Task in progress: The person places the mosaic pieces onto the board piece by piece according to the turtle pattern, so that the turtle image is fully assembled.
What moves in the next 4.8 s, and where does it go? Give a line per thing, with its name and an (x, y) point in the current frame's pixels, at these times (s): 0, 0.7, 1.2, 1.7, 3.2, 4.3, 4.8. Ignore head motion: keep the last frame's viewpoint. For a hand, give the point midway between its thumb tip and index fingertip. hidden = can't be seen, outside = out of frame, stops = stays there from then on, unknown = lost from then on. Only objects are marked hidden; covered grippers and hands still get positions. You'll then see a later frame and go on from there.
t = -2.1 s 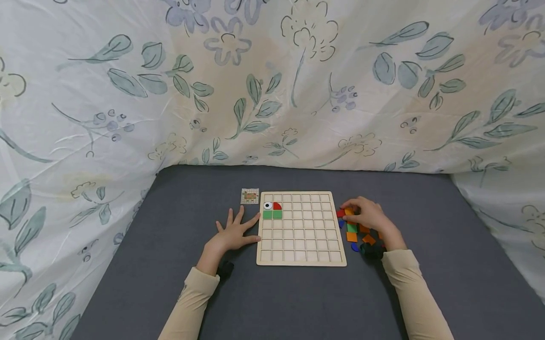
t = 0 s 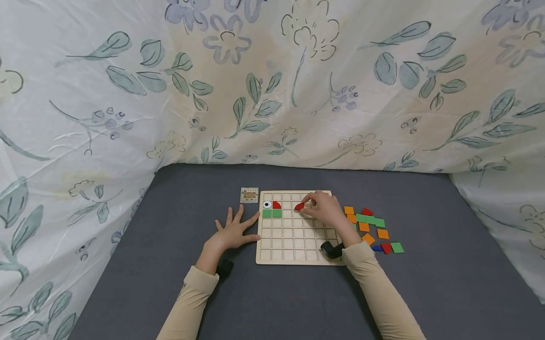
red quarter-circle tile: (300, 207) (287, 213) stops
right hand: (303, 209) (291, 214) (291, 215) (295, 215) (348, 208) stops

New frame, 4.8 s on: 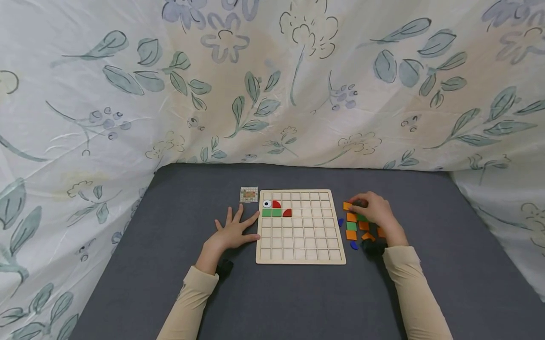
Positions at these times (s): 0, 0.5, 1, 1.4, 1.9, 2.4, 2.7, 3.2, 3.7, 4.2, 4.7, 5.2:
orange square tile: (347, 206) (348, 206) (347, 206) (347, 206) (348, 202) (333, 204) (321, 207) (302, 214) (289, 220) stops
right hand: (352, 206) (354, 207) (354, 208) (354, 208) (354, 205) (339, 206) (325, 209) (305, 215) (293, 221) (292, 222) (290, 224) (302, 222)

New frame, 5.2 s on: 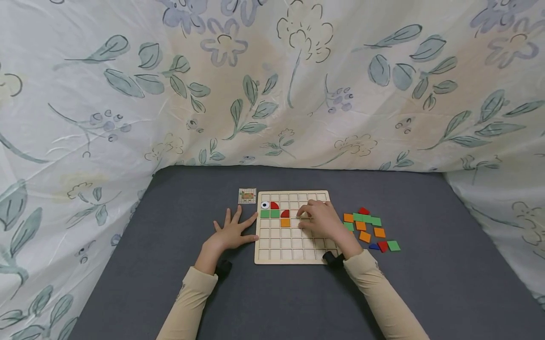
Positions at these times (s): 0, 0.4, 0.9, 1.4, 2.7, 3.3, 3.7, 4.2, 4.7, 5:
green square tile: (376, 222) (376, 222) (376, 222) (376, 222) (379, 218) (358, 215) (343, 214) (320, 214) (300, 217) (291, 219)
right hand: (299, 222) (317, 220) (346, 217) (371, 220) (385, 222) (364, 218) (347, 216) (325, 216) (304, 219) (294, 221)

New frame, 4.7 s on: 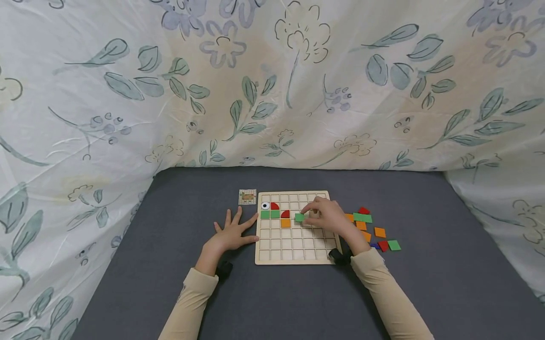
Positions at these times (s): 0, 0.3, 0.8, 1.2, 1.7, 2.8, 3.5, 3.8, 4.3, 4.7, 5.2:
green square tile: (300, 217) (291, 220) (278, 222) stops
right hand: (304, 219) (295, 221) (282, 224) (279, 224) (278, 225) (320, 213) (353, 208) (364, 207) (371, 210) stops

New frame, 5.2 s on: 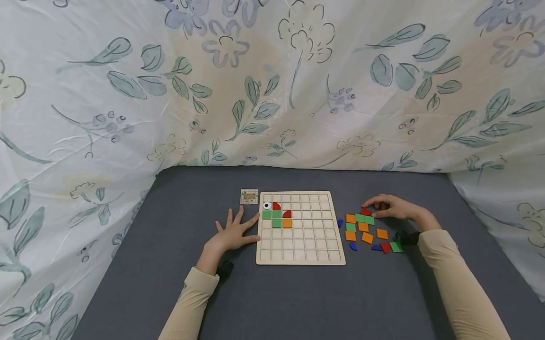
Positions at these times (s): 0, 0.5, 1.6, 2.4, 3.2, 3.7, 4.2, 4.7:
red quarter-circle tile: (366, 212) (367, 212) (352, 204) (316, 205) (290, 221) (278, 230) (277, 234) (276, 234)
right hand: (370, 212) (370, 213) (357, 207) (320, 209) (293, 224) (281, 234) stops

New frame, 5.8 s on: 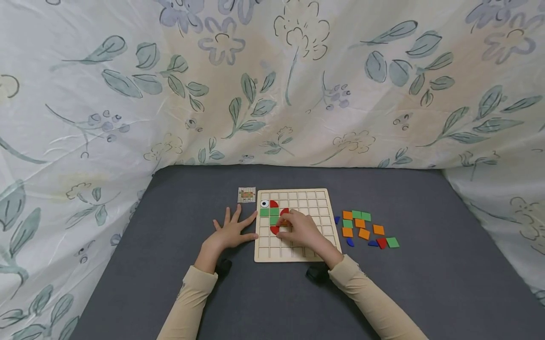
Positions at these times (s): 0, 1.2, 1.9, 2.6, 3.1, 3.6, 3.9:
right hand: (279, 233) (305, 227) (343, 225) (375, 228) (382, 232) stops

